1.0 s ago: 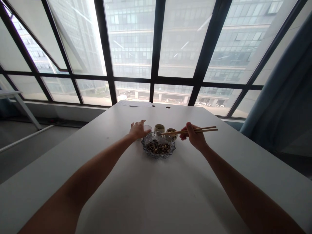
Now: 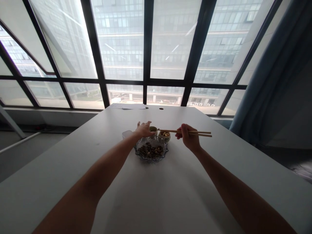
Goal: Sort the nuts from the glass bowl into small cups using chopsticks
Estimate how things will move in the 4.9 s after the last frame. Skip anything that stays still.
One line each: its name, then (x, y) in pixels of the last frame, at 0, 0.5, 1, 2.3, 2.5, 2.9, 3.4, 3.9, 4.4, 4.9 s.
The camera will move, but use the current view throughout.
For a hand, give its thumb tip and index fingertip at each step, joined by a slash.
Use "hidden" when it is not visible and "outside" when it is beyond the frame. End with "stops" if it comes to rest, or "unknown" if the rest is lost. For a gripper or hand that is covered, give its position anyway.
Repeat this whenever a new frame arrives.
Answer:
pair of wooden chopsticks: (184, 133) (174, 136) (172, 129) (176, 133) (176, 133) (173, 135) (188, 126) (181, 132) (169, 136) (170, 135)
left hand: (155, 134)/(151, 122) (156, 134)/(155, 120) (156, 133)/(154, 122) (134, 139)/(125, 130) stops
right hand: (181, 124)/(178, 132) (165, 131)/(170, 137) (166, 122)/(169, 131) (169, 126)/(171, 135) (169, 127)/(170, 135) (165, 130)/(168, 138) (183, 117)/(181, 127) (174, 121)/(176, 135) (161, 130)/(163, 139) (162, 128)/(164, 137)

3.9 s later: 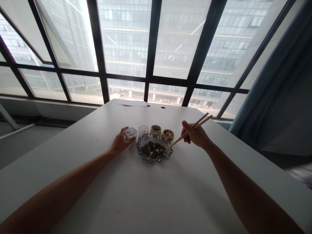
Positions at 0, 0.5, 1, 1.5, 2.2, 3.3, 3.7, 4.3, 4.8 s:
pair of wooden chopsticks: (189, 133) (176, 136) (177, 135) (173, 139) (176, 136) (179, 132) (182, 140) (188, 128) (188, 128)
right hand: (182, 121)/(182, 135) (168, 129)/(168, 139) (169, 128)/(169, 137) (164, 135)/(167, 142) (169, 130)/(169, 138) (181, 120)/(175, 130) (174, 134)/(175, 138) (193, 118)/(184, 127) (193, 118)/(184, 127)

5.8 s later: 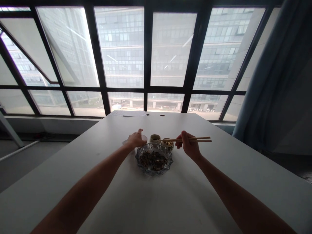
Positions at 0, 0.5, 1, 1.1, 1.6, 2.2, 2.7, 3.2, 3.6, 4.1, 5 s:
pair of wooden chopsticks: (183, 140) (187, 138) (177, 137) (177, 137) (183, 133) (175, 148) (178, 149) (177, 157) (184, 150) (185, 150) (150, 145)
left hand: (146, 141)/(143, 130) (159, 142)/(156, 130) (159, 141)/(159, 128) (159, 141)/(159, 128) (159, 143)/(156, 132) (137, 141)/(134, 134) (133, 149)/(126, 138) (134, 149)/(128, 142) (134, 150)/(129, 140) stops
right hand: (182, 131)/(178, 140) (188, 129)/(182, 138) (171, 132)/(172, 139) (169, 132)/(172, 140) (177, 126)/(176, 134) (167, 143)/(171, 153) (171, 143)/(172, 152) (170, 149)/(172, 159) (186, 140)/(180, 148) (188, 139)/(182, 148) (144, 139)/(146, 148)

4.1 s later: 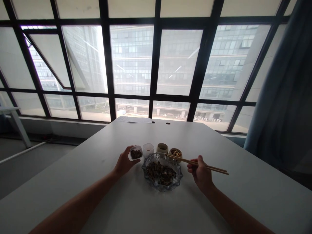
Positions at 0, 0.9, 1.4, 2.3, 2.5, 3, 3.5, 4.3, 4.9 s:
pair of wooden chopsticks: (196, 164) (159, 155) (181, 161) (181, 167) (180, 168) (182, 166) (207, 151) (186, 165) (184, 164)
right hand: (199, 152)/(192, 161) (153, 149)/(154, 159) (175, 153)/(174, 161) (173, 162)/(173, 168) (172, 162)/(172, 169) (176, 158)/(175, 165) (207, 139)/(200, 149) (176, 156)/(179, 168) (176, 157)/(177, 167)

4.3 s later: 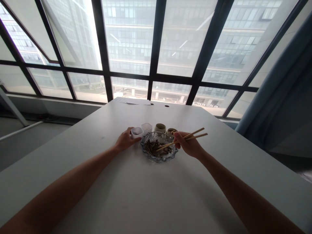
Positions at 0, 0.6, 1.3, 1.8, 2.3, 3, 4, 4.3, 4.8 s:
pair of wooden chopsticks: (182, 141) (180, 140) (180, 141) (183, 138) (184, 141) (181, 146) (188, 138) (192, 137) (188, 141)
clear plastic cup of dark seeds: (136, 133) (136, 133) (137, 133) (135, 132) (133, 132) hidden hidden hidden (131, 129)
left hand: (140, 138)/(135, 129) (140, 138)/(134, 130) (140, 138)/(135, 129) (136, 136)/(134, 126) (138, 135)/(130, 127) (152, 127)/(147, 117) (151, 128)/(148, 117) (160, 131)/(159, 119) (163, 130)/(167, 118)
right hand: (174, 133)/(175, 144) (174, 134)/(173, 143) (175, 134)/(172, 141) (184, 129)/(177, 137) (182, 133)/(177, 139) (177, 140)/(173, 146) (194, 130)/(183, 136) (198, 129)/(187, 134) (185, 133)/(181, 138)

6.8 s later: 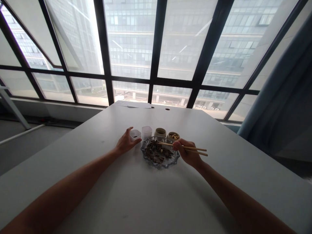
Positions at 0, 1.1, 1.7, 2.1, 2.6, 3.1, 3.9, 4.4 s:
pair of wooden chopsticks: (183, 148) (176, 154) (177, 152) (177, 153) (187, 143) (170, 133) (173, 141) (180, 140)
left hand: (140, 139)/(133, 128) (141, 141)/(136, 133) (141, 141)/(136, 133) (141, 141)/(136, 133) (139, 139)/(134, 128) (141, 140)/(136, 129) stops
right hand: (175, 143)/(174, 150) (169, 151)/(169, 154) (170, 147)/(169, 151) (171, 146)/(171, 153) (188, 134)/(182, 141) (163, 127)/(161, 135) (164, 136)/(168, 145) (171, 133)/(173, 143)

